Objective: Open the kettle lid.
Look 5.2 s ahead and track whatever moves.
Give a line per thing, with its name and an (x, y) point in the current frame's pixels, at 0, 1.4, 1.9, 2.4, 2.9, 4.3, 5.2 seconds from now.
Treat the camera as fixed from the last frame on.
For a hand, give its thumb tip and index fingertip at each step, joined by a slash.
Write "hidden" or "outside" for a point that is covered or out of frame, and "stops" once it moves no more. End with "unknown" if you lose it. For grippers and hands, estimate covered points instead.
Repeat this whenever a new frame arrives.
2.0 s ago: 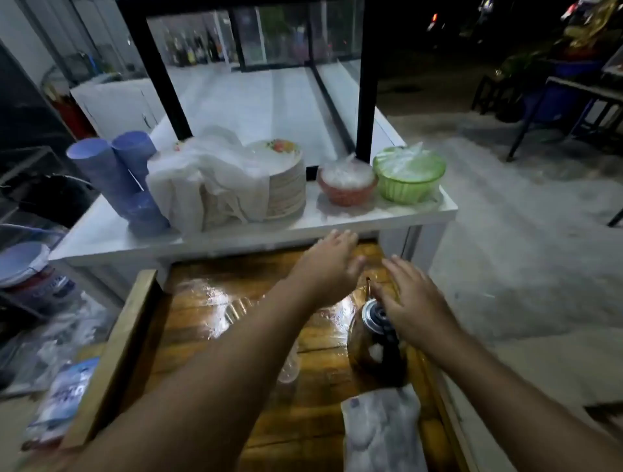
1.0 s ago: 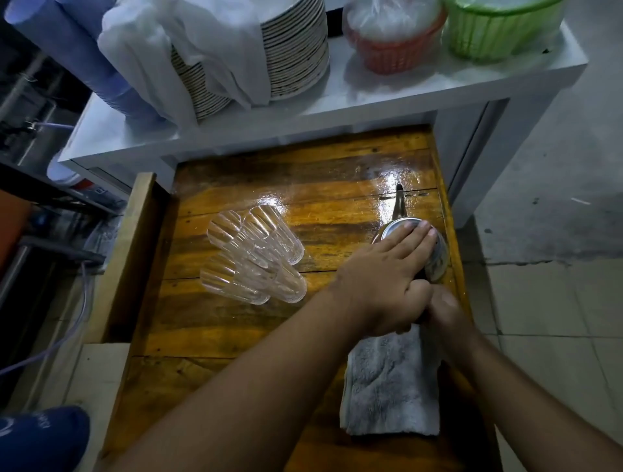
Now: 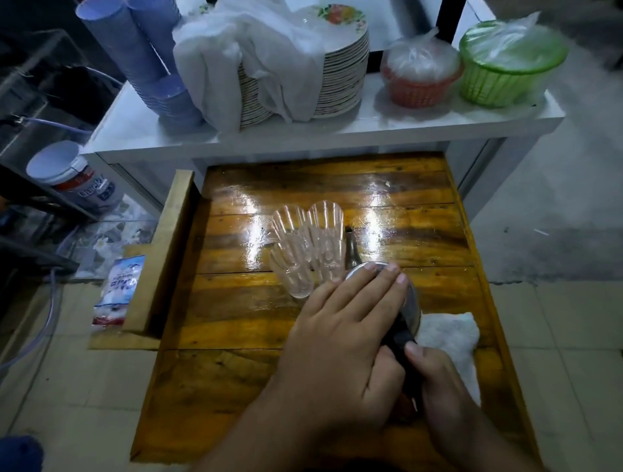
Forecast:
steel gooseneck kettle with black handle: (387, 316) (349, 339) (347, 335) (350, 334) (348, 332) (347, 326) (338, 318)
left hand: (392, 349)/(405, 272) (265, 335)/(299, 275) (263, 327)/(298, 270) (261, 326)/(297, 266) (257, 325)/(296, 266) (264, 324)/(288, 264) (292, 357)/(309, 286)
right hand: (397, 348)/(371, 375) (270, 342)/(287, 406) (269, 332)/(278, 402) (270, 331)/(277, 393) (265, 326)/(274, 398) (285, 332)/(262, 392) (317, 361)/(293, 390)

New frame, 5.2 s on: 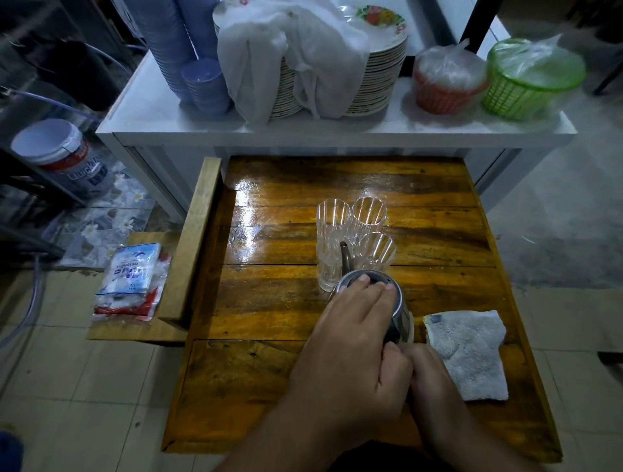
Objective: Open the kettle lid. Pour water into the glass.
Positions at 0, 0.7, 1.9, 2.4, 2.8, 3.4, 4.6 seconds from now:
steel gooseneck kettle with black handle: (380, 311) (385, 259) (356, 279) (363, 277) (363, 273) (368, 271) (373, 273)
left hand: (395, 341)/(396, 275) (389, 262)/(385, 208) (340, 186)/(367, 196) (342, 164)/(365, 199) (340, 162)/(364, 198) (343, 158)/(365, 194) (371, 172)/(379, 197)
right hand: (394, 348)/(383, 374) (388, 263)/(360, 313) (366, 241)/(344, 273) (367, 237)/(353, 262) (368, 231)/(352, 254) (371, 234)/(355, 244) (412, 259)/(386, 253)

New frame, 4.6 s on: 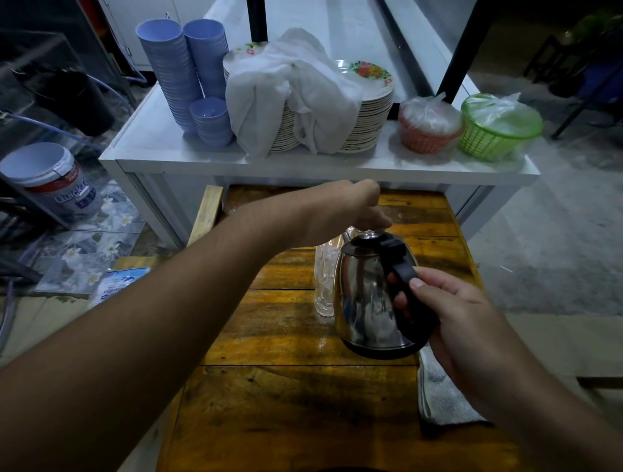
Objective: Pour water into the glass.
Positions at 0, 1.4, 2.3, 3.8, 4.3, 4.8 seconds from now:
steel gooseneck kettle with black handle: (378, 295) (444, 358) (442, 326) (449, 330) (440, 346) (437, 348)
left hand: (375, 206)/(379, 227) (448, 314)/(444, 274) (437, 211)/(429, 251) (442, 211)/(433, 247) (437, 230)/(434, 266) (434, 230)/(435, 274)
right hand: (412, 282)/(390, 276) (472, 348)/(451, 344) (463, 291)/(440, 299) (475, 286)/(458, 286) (472, 334)/(448, 328) (478, 366)/(454, 346)

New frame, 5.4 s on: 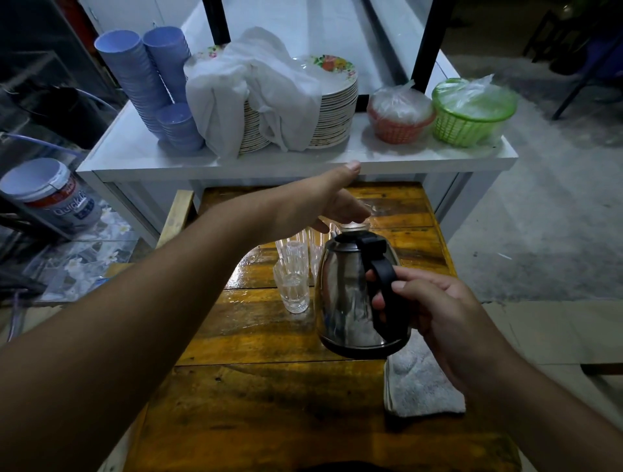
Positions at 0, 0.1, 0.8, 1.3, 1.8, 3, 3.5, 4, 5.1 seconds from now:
steel gooseneck kettle with black handle: (358, 294) (360, 293) (365, 268) (364, 251) (366, 242) (364, 230) (366, 226) (366, 223) (367, 220)
left hand: (352, 161)/(371, 217) (352, 167)/(368, 218) (338, 174)/(352, 206) (334, 173)/(344, 196) (332, 172)/(343, 193) (321, 166)/(339, 196) (318, 164)/(341, 192) (315, 165)/(338, 194) (307, 169)/(327, 195)
right hand: (397, 283)/(372, 272) (391, 278)/(366, 271) (371, 228)/(350, 238) (360, 207)/(341, 216) (352, 194)/(336, 203) (341, 176)/(332, 189) (341, 171)/(335, 180) (336, 169)/(331, 178) (323, 164)/(327, 178)

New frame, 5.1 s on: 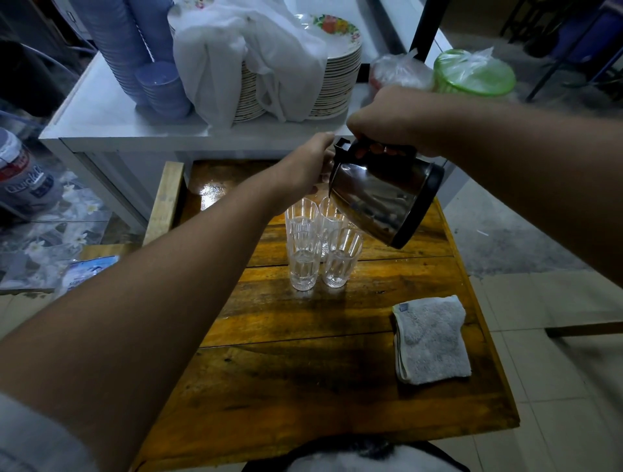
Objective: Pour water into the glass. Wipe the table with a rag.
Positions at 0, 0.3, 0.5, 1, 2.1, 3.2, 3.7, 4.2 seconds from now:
steel gooseneck kettle with black handle: (384, 193) (384, 195) (383, 198) (413, 220) (432, 244) stops
folded grey rag: (430, 340) (430, 340) (430, 340) (430, 340) (430, 340) (351, 344) (300, 347) (346, 329)
left hand: (332, 134)/(349, 165) (332, 137)/(344, 164) (334, 137)/(343, 164) (417, 163)/(405, 184) (462, 260)/(448, 230) (275, 346)/(258, 306) (256, 338)/(252, 309) (288, 344)/(276, 310)
right hand: (356, 127)/(362, 143) (358, 130)/(369, 146) (362, 130)/(375, 147) (444, 175)/(435, 194) (462, 290)/(459, 283) (327, 360)/(331, 324) (278, 367)/(278, 335) (311, 342)/(321, 310)

